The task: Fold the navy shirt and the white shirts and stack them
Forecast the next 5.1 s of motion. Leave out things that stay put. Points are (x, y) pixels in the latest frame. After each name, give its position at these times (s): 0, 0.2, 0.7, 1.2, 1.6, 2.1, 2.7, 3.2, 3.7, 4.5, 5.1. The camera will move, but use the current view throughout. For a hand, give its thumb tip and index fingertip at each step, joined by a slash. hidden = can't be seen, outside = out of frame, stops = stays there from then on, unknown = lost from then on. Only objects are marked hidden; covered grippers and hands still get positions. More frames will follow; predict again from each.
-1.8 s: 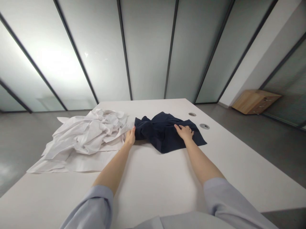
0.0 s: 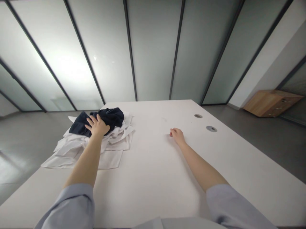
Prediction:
navy shirt: (104, 131) (93, 130) stops
right hand: (171, 129)/(170, 134) (171, 129)/(170, 133) (169, 134)/(167, 133) (160, 142)/(164, 132) (160, 142)/(164, 133) unknown

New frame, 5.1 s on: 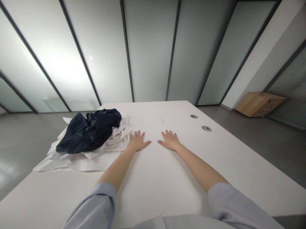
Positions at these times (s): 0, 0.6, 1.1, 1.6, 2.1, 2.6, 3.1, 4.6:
navy shirt: (90, 131) (90, 131) (90, 131) (90, 128) (152, 134) (156, 135) (166, 137) (159, 134)

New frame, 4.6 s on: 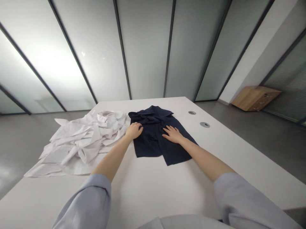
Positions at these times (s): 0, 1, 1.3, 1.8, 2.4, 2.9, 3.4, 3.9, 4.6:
navy shirt: (157, 133) (156, 133) (155, 133) (155, 126) stops
left hand: (142, 128)/(141, 126) (143, 132)/(140, 129) (144, 133)/(141, 136) (151, 134)/(143, 131) (152, 140)/(151, 137) (148, 138)/(150, 138) (148, 143)/(149, 146) (146, 135)/(146, 139) (141, 136)/(143, 132)
right hand: (163, 135)/(163, 129) (169, 134)/(171, 129) (162, 137)/(162, 134) (161, 128)/(161, 125) (161, 134)/(160, 133) (160, 139)/(157, 138) (166, 126)/(166, 129) (162, 131)/(161, 136) (169, 131)/(173, 129)

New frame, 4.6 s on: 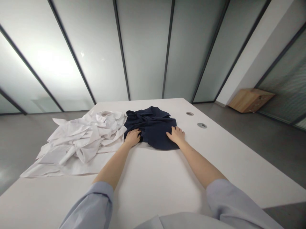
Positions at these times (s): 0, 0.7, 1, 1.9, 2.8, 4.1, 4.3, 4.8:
navy shirt: (153, 127) (151, 126) (153, 132) (155, 142) (156, 148) (156, 157) stops
left hand: (140, 136)/(141, 132) (137, 131)/(141, 131) (142, 134)/(141, 134) (150, 144)/(150, 138) (146, 139)/(142, 133) (145, 130)/(147, 126) (146, 123)/(145, 121) (150, 133)/(148, 131)
right hand: (168, 132)/(171, 130) (170, 125)/(169, 122) (184, 117)/(187, 112) (163, 136)/(166, 134) (164, 136)/(168, 130) (158, 124)/(159, 120) (158, 119)/(157, 119) (157, 130)/(158, 127)

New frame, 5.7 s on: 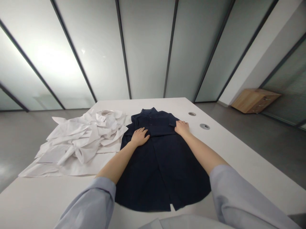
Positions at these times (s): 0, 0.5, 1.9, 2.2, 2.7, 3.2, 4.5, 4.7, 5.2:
left hand: (150, 135)/(148, 131) (149, 136)/(147, 131) (149, 136)/(147, 131) (149, 136)/(147, 131) (140, 127)/(138, 123) unknown
right hand: (177, 127)/(175, 125) (188, 121)/(186, 120) (164, 129)/(167, 125) (160, 132)/(161, 127) (160, 133)/(160, 129) unknown

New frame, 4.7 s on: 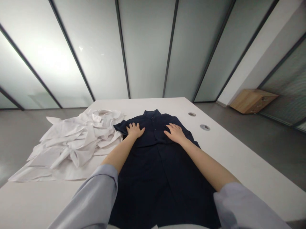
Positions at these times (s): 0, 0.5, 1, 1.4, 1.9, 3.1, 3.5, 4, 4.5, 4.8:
left hand: (145, 127)/(138, 123) (146, 128)/(142, 124) (149, 130)/(143, 125) (146, 134)/(142, 128) (143, 136)/(141, 131) (128, 128)/(132, 123) (144, 134)/(144, 129) (143, 136)/(142, 129) (146, 136)/(142, 132) (143, 130)/(143, 124)

